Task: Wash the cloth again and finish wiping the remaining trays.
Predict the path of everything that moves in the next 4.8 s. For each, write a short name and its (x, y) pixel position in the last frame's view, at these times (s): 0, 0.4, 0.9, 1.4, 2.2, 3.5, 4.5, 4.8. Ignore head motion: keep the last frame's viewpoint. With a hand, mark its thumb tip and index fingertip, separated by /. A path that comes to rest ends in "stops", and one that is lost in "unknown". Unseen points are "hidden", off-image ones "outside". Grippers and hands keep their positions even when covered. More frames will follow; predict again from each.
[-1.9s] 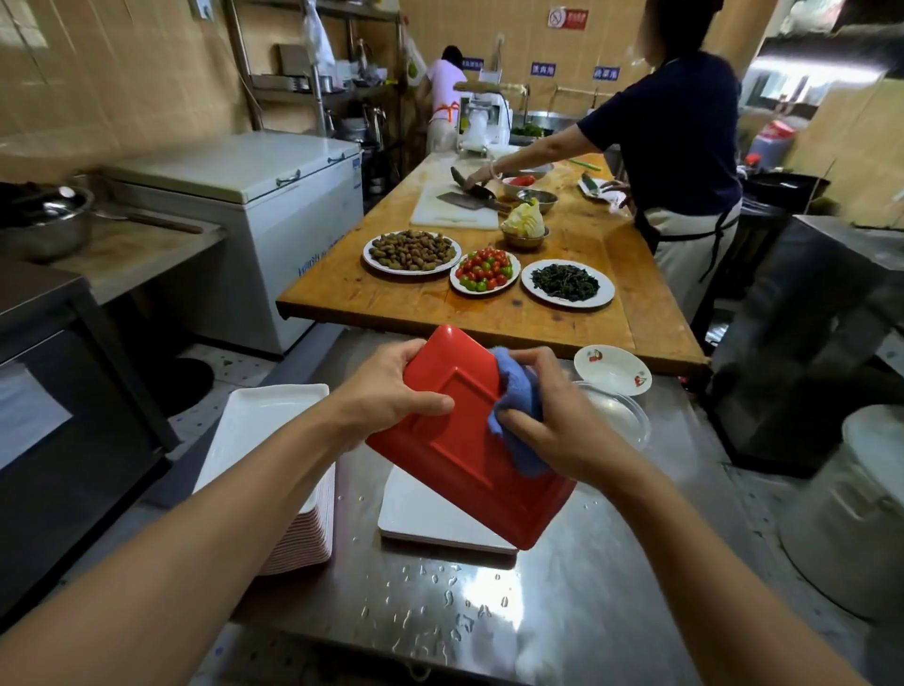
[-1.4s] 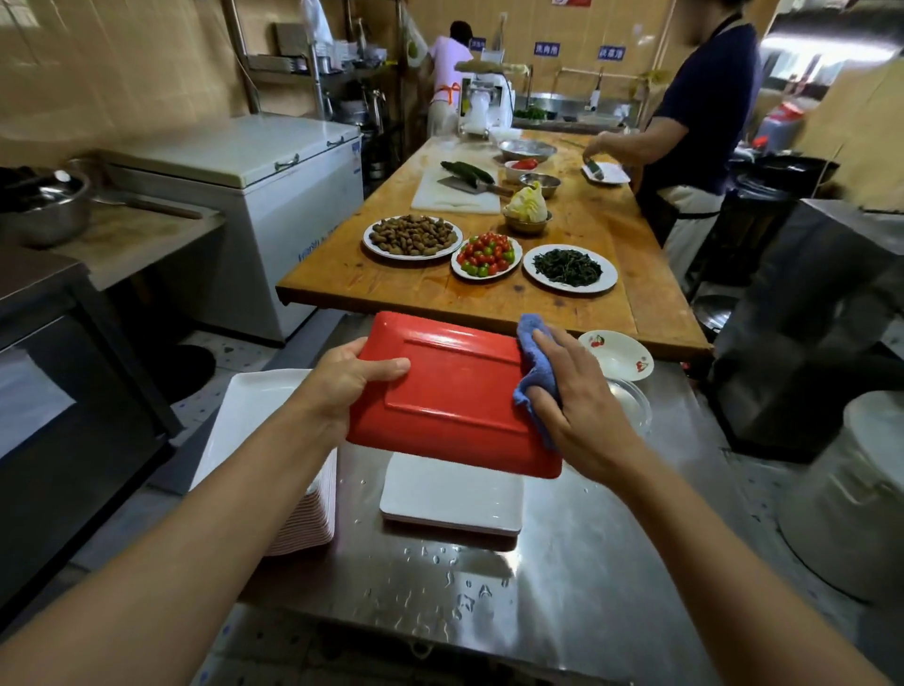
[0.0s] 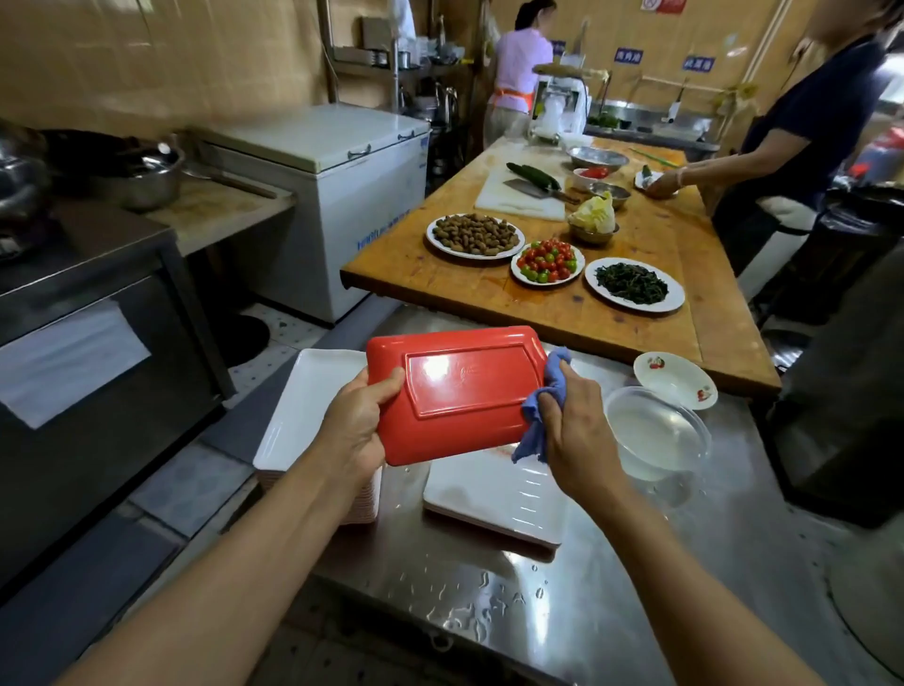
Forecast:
blue cloth: (544, 405) (511, 385) (453, 398) (465, 412) (542, 463) (451, 447) (526, 508) (518, 465)
red and white rectangular tray: (459, 392) (379, 363) (323, 392) (328, 412) stops
left hand: (404, 369)/(411, 352) (330, 348)/(329, 324) (299, 431)/(318, 423) (312, 488)/(327, 455) (446, 470)/(440, 433) (425, 494)/(440, 458) (423, 494)/(446, 468) (425, 492)/(443, 466)
right hand: (541, 392)/(540, 369) (513, 375)/(509, 375) (453, 396)/(453, 393) (467, 411)/(464, 407) (545, 467)/(540, 468) (458, 452)/(454, 437) (533, 525)/(520, 521) (525, 463)/(520, 453)

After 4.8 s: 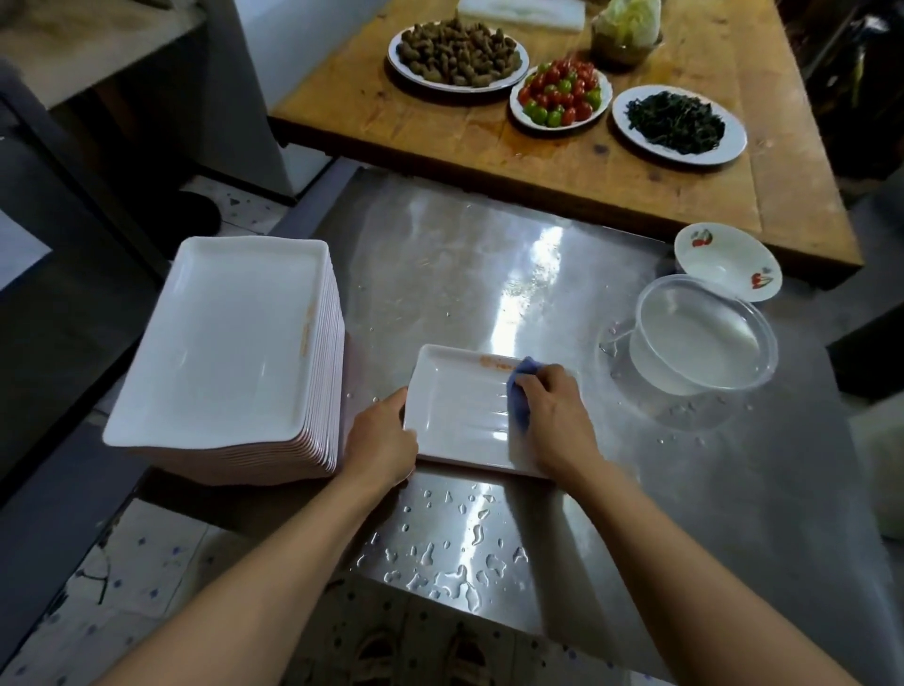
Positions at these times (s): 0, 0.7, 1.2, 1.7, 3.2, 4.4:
blue cloth: (521, 390) (535, 460) (592, 470) (631, 484) (624, 300) (748, 480)
red and white rectangular tray: (480, 409) (497, 414) (495, 416) (493, 417) (523, 388) (612, 380)
left hand: (400, 431)/(422, 394) (401, 433)/(416, 400) (412, 423)/(406, 391) (479, 477)/(510, 447) (462, 321)/(477, 315) (679, 335)/(669, 235)
right hand: (532, 389)/(523, 373) (549, 475)/(530, 462) (616, 471)/(595, 464) (655, 464)/(643, 446) (670, 276)/(673, 219) (705, 457)/(748, 346)

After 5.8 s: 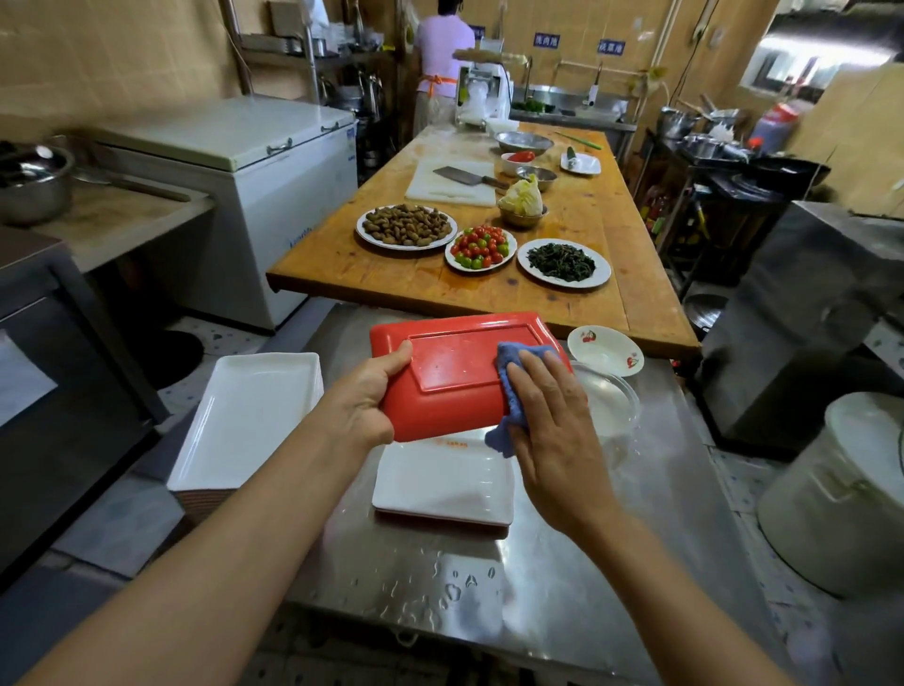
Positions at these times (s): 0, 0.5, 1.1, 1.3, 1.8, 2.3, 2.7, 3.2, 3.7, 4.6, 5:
blue cloth: (513, 389) (411, 401) (450, 395) (425, 384) (372, 407) (396, 418) (434, 433) (484, 481) (483, 463) (393, 485) (394, 496)
red and white rectangular tray: (466, 373) (435, 389) (337, 383) (260, 353) (245, 408) (253, 418) stops
left hand: (419, 341)/(424, 357) (372, 365)/(386, 365) (253, 371)/(267, 370) (200, 348)/(200, 326) (228, 454)/(242, 448) (255, 489)/(252, 460) (328, 462)/(313, 439) (384, 485)/(373, 467) (370, 491)/(381, 469) (375, 496)/(398, 472) (379, 481)/(394, 473)
right hand: (511, 412)/(512, 362) (408, 396)/(413, 334) (458, 370)/(447, 367) (430, 368)/(426, 362) (374, 392)/(367, 386) (398, 403)/(391, 398) (439, 420)/(428, 419) (484, 487)/(489, 479) (481, 473)/(485, 459) (391, 491)/(383, 475) (389, 520)/(386, 494)

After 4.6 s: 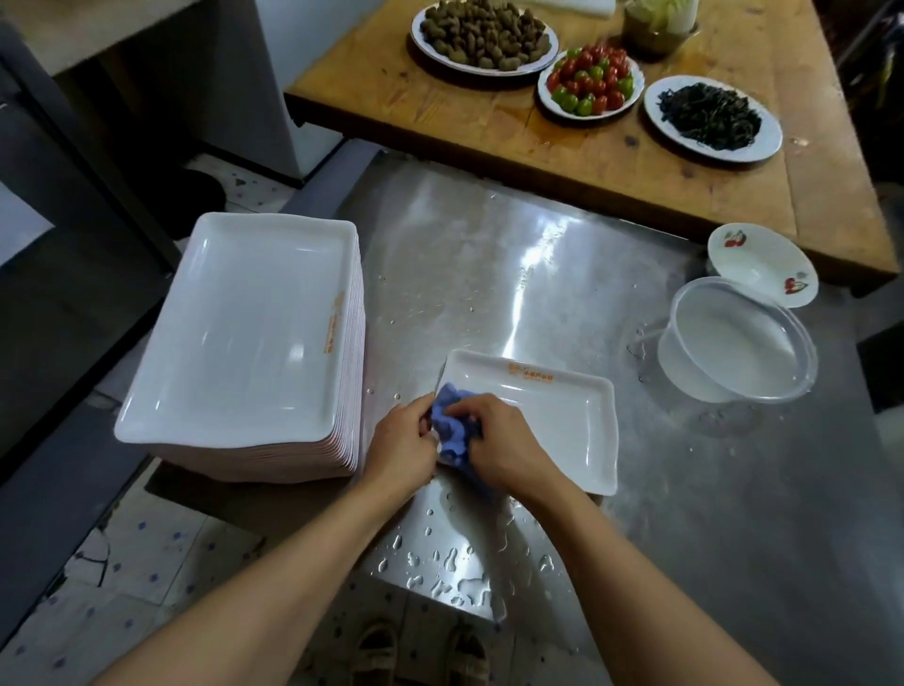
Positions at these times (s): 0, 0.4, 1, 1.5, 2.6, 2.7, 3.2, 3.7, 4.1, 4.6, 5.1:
blue cloth: (453, 429) (454, 445) (576, 454) (478, 413) (675, 482) (673, 483) (738, 439) (609, 274) (691, 296) (709, 446) (894, 503)
red and white rectangular tray: (528, 421) (525, 418) (520, 417) (525, 417) (516, 417) (517, 421) (576, 379) (534, 402) (550, 388) (600, 314) (659, 358)
left hand: (427, 437)/(459, 409) (435, 420)/(453, 409) (437, 431)/(449, 392) (438, 429)/(451, 390) (512, 458)/(544, 421) (515, 460)/(546, 426) (556, 399)/(557, 383) (522, 364)/(552, 334) (521, 345)/(546, 306) (541, 276)/(572, 243) (749, 279)/(708, 125)
right hand: (451, 438)/(440, 413) (447, 477)/(443, 439) (579, 472)/(575, 470) (492, 438)/(472, 409) (683, 495)/(687, 502) (683, 496)/(683, 502) (743, 440)/(729, 420) (590, 284)/(608, 135) (699, 273)/(744, 151) (690, 405)/(697, 365) (820, 471)/(818, 371)

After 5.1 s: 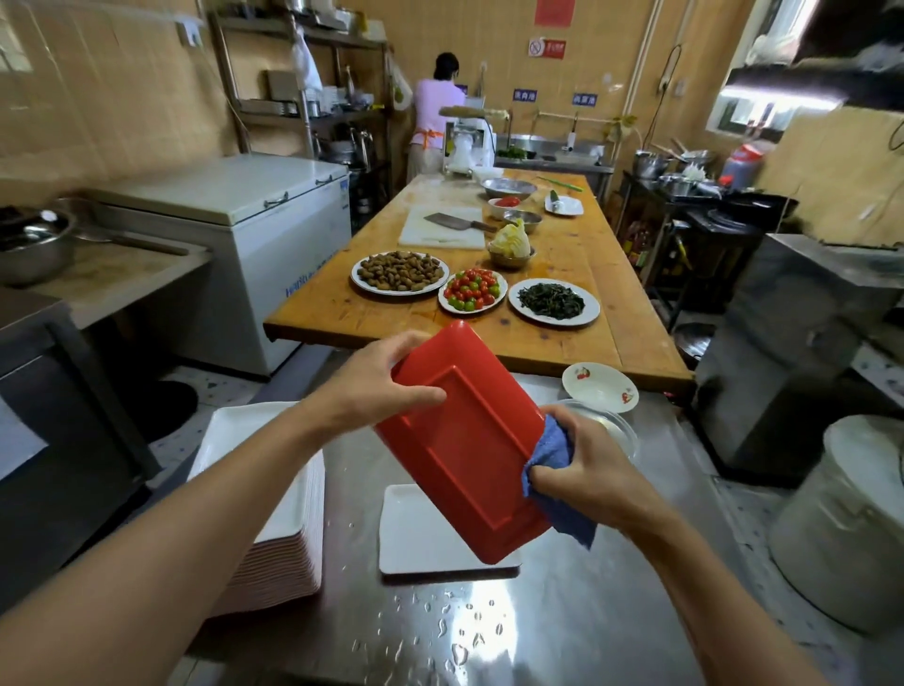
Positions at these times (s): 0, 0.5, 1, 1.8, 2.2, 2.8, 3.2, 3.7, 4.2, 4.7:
blue cloth: (557, 478) (495, 393) (542, 404) (425, 457) (430, 445) (439, 445) (402, 466) (415, 478) (430, 492) (489, 518)
red and white rectangular tray: (466, 438) (480, 435) (458, 421) (459, 423) (398, 443) (297, 426) (240, 448) (250, 469) stops
left hand: (453, 395)/(445, 344) (467, 416)/(464, 370) (404, 398)/(407, 384) (400, 415)/(424, 423) (349, 430)/(359, 422) (222, 426)/(232, 406) (216, 479)/(227, 471) (231, 546)/(241, 519) (304, 524)/(284, 494) (386, 544)/(373, 524)
right hand: (524, 470)/(517, 428) (475, 382)/(493, 349) (536, 408)/(536, 373) (410, 490)/(410, 448) (427, 433)/(423, 388) (440, 420)/(446, 414) (398, 455)/(404, 437) (414, 473)/(417, 450) (433, 485)/(434, 461) (487, 538)/(486, 502)

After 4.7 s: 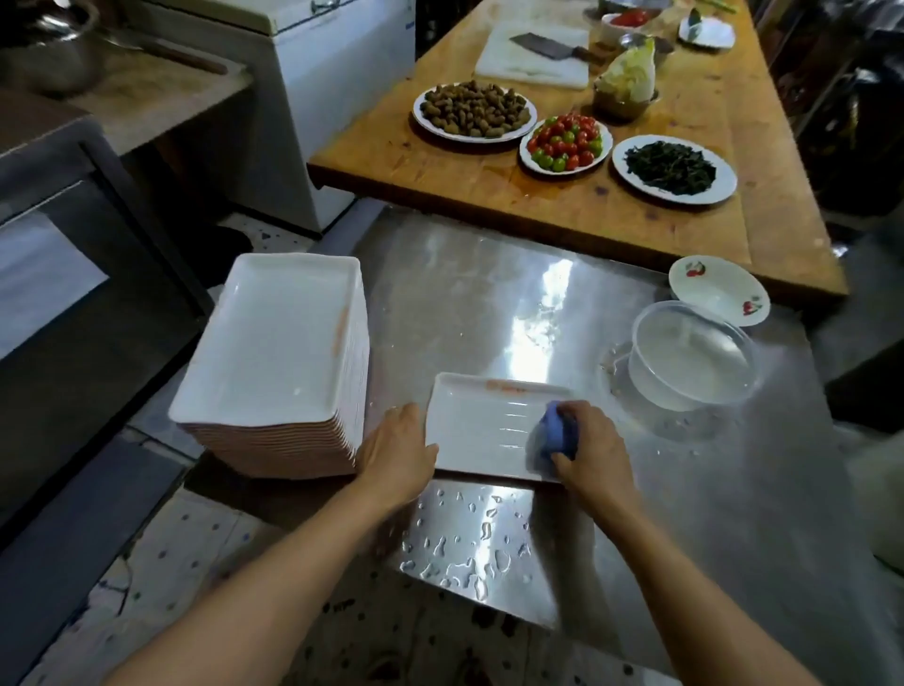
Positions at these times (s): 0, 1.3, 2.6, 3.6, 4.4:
blue cloth: (557, 431) (442, 418) (498, 415) (609, 473) (655, 446)
red and white rectangular tray: (500, 427) (497, 415) (513, 431) (512, 442) (515, 417)
left hand: (433, 439)/(419, 414) (429, 445)/(432, 424) (430, 445)/(448, 413) (447, 442)/(438, 411) (512, 423)/(523, 416)
right hand: (551, 453)/(555, 413) (456, 432)/(439, 405) (506, 430)/(497, 407) (628, 498)/(614, 492) (661, 458)/(650, 437)

